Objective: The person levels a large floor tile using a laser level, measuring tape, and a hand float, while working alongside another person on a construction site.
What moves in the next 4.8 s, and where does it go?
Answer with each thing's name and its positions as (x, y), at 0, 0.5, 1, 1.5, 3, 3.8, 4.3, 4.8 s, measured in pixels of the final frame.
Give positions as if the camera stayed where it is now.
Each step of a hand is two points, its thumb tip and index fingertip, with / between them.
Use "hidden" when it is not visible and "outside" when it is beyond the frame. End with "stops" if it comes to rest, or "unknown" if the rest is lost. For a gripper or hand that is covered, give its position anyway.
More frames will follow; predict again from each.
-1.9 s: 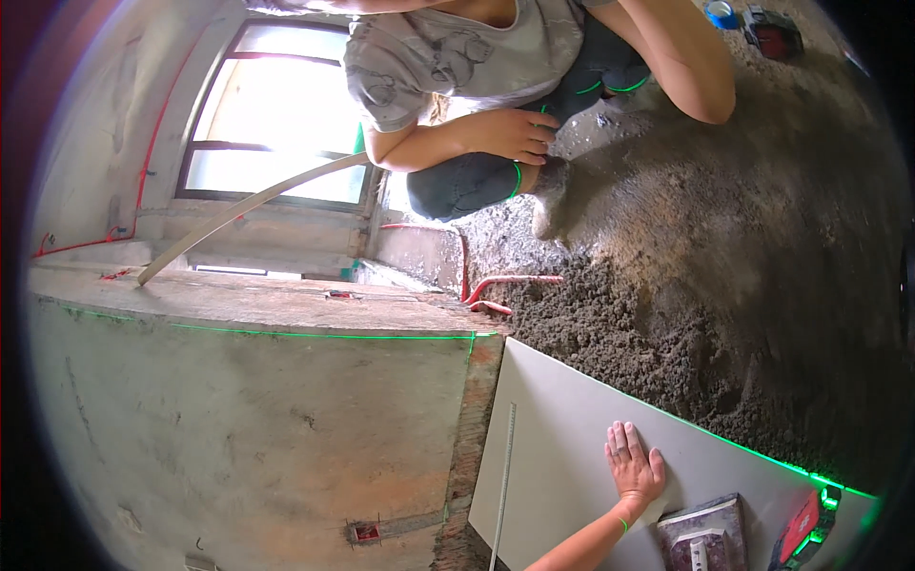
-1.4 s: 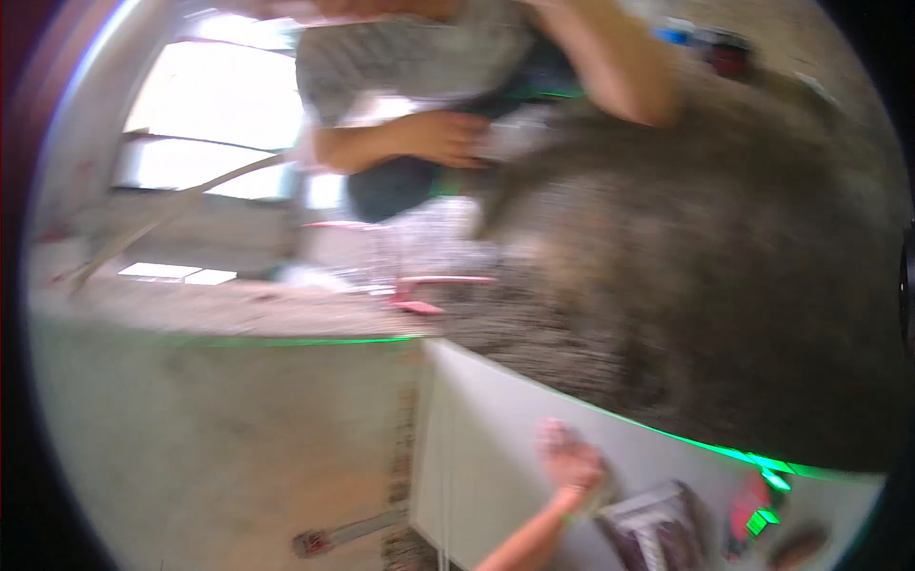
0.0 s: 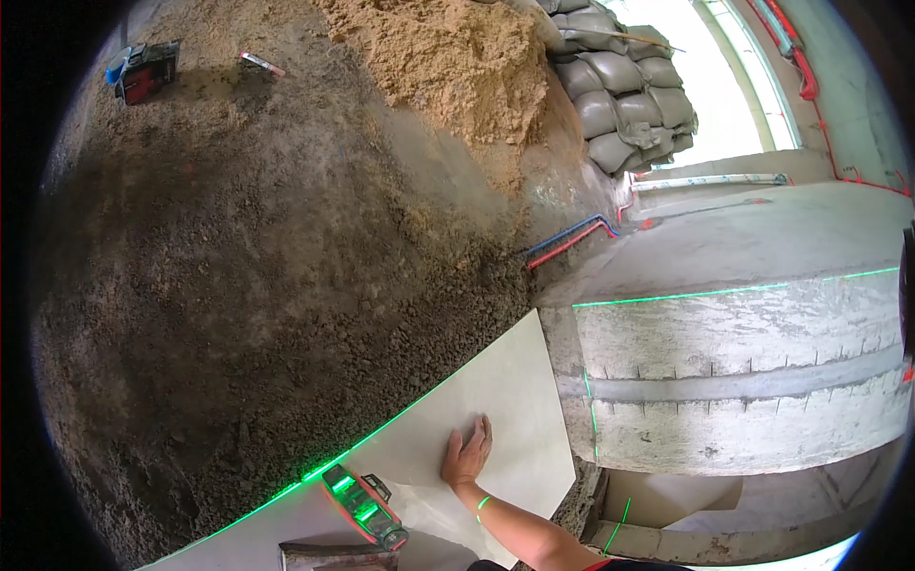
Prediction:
right hand: (455, 434)/(480, 419) (455, 434)/(480, 418) (453, 435)/(477, 421) (444, 436)/(471, 422) (444, 428)/(466, 413) (479, 426)/(495, 409) (507, 488)/(519, 466) (500, 495)/(514, 484)

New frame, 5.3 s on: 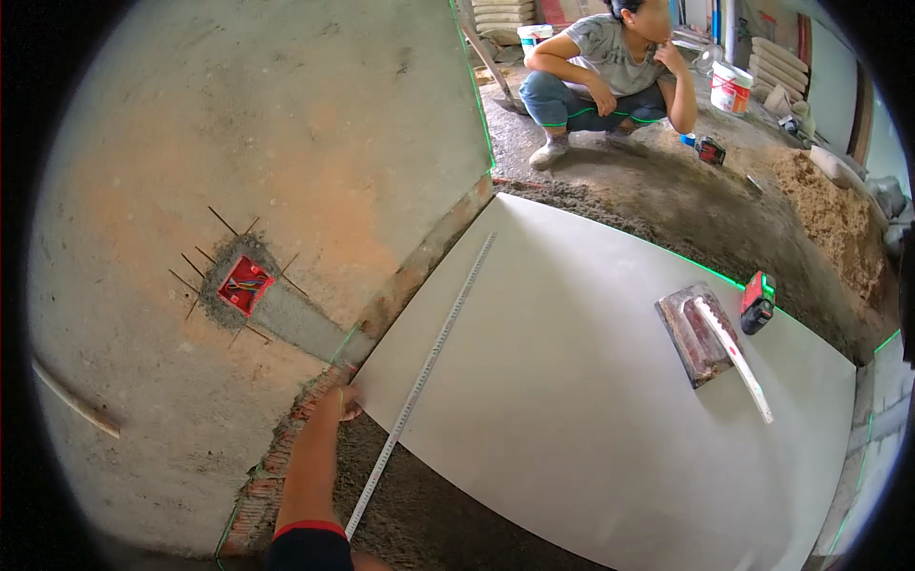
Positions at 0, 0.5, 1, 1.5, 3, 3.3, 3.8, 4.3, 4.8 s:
left hand: (366, 389)/(368, 403) (369, 389)/(372, 403) (362, 396)/(368, 407) (361, 393)/(364, 404) (363, 397)/(365, 397) (373, 385)/(377, 388) (371, 388)/(377, 387) (368, 393)/(377, 390) (379, 376)/(383, 388)
right hand: (716, 570)/outside (657, 558)/outside (667, 563)/outside (664, 565)/outside (650, 561)/outside (656, 558)/(642, 568) (648, 558)/(638, 564) (649, 557)/(635, 570) (631, 551)/(615, 558)

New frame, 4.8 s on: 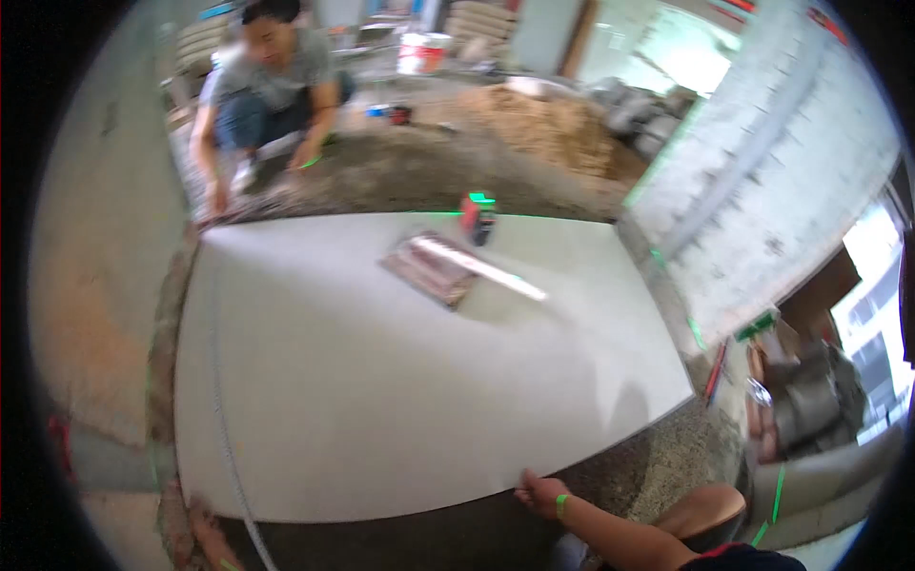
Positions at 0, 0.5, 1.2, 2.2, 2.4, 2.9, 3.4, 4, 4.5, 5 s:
large light-grey floor tile: (415, 335) (459, 329) (447, 326) (471, 281) stops
red and black laser level: (478, 218) (478, 218) (478, 218) (478, 218) (478, 218) (478, 218) (478, 218) (502, 216) (504, 223) (504, 225)
left hand: (200, 470)/(211, 480) (194, 455)/(202, 462) (189, 476)/(193, 479) (233, 426)/(216, 419) (337, 357)/(297, 351) (324, 313)/(293, 320) (310, 284)/(287, 298) unknown
right hand: (528, 472)/(521, 486) (530, 472)/(519, 491) (608, 429)/(606, 437) (596, 324)/(607, 312) (584, 315)/(594, 303) (588, 315)/(597, 304) (589, 325)/(602, 315) (492, 270)/(512, 250) stops

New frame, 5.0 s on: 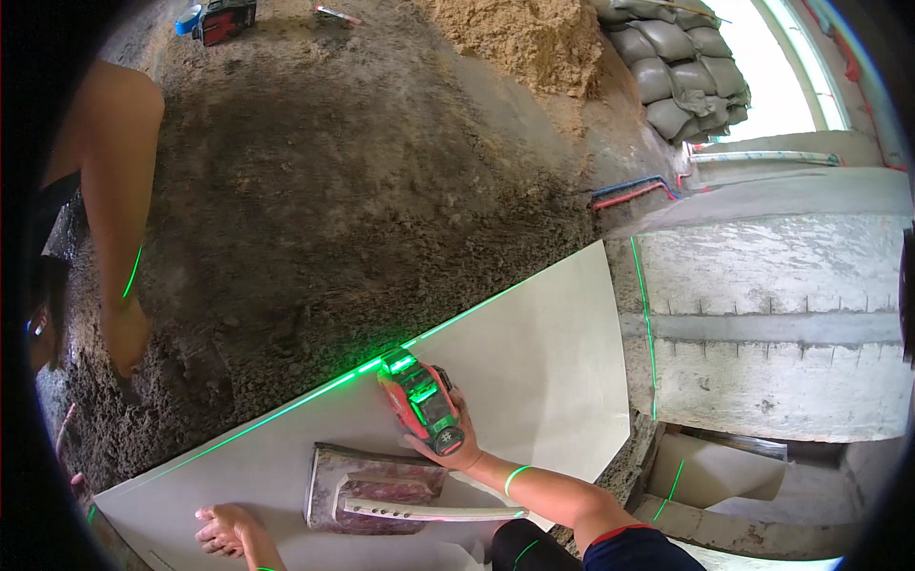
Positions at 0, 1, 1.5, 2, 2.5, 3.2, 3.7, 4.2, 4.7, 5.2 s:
red and black laser level: (423, 401) (423, 403) (422, 403) (423, 401) (423, 401) (422, 402) (421, 401) (420, 401) (422, 400) (441, 392)
right hand: (410, 439)/(427, 398) (409, 440)/(422, 398) (408, 439)/(422, 398) (409, 440)/(426, 394) (410, 438)/(429, 395) (410, 437)/(429, 394) (409, 437)/(425, 396) (408, 437)/(426, 395) (411, 434)/(429, 391) (434, 428)/(435, 412)

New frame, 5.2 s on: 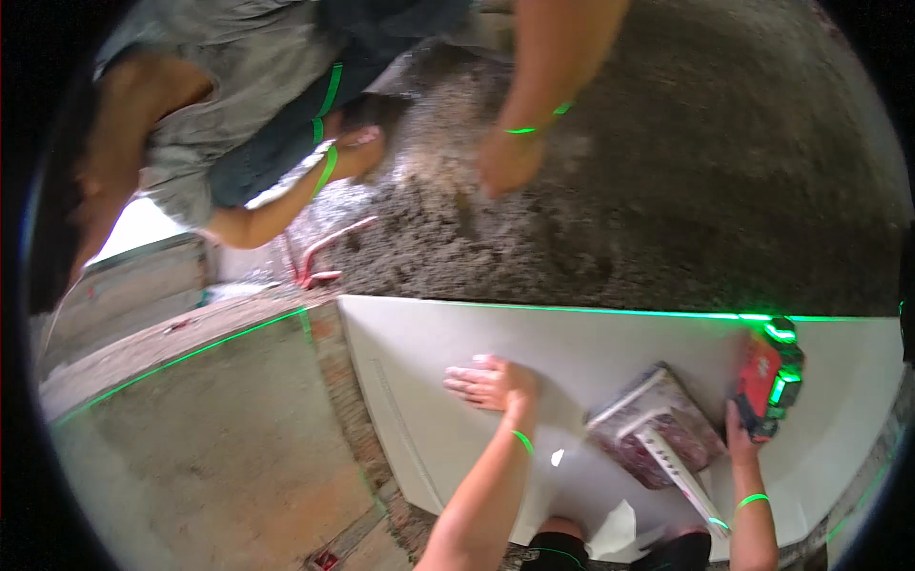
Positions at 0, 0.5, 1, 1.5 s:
red and black laser level: (769, 378) (768, 376) (744, 377) (747, 379)
left hand: (476, 360)/(446, 373) (479, 362)/(447, 375) (456, 361)/(431, 372) unknown
right hand: (730, 407)/(741, 392) (734, 404)/(745, 388) (712, 401)/(743, 368) (711, 405)/(753, 374)

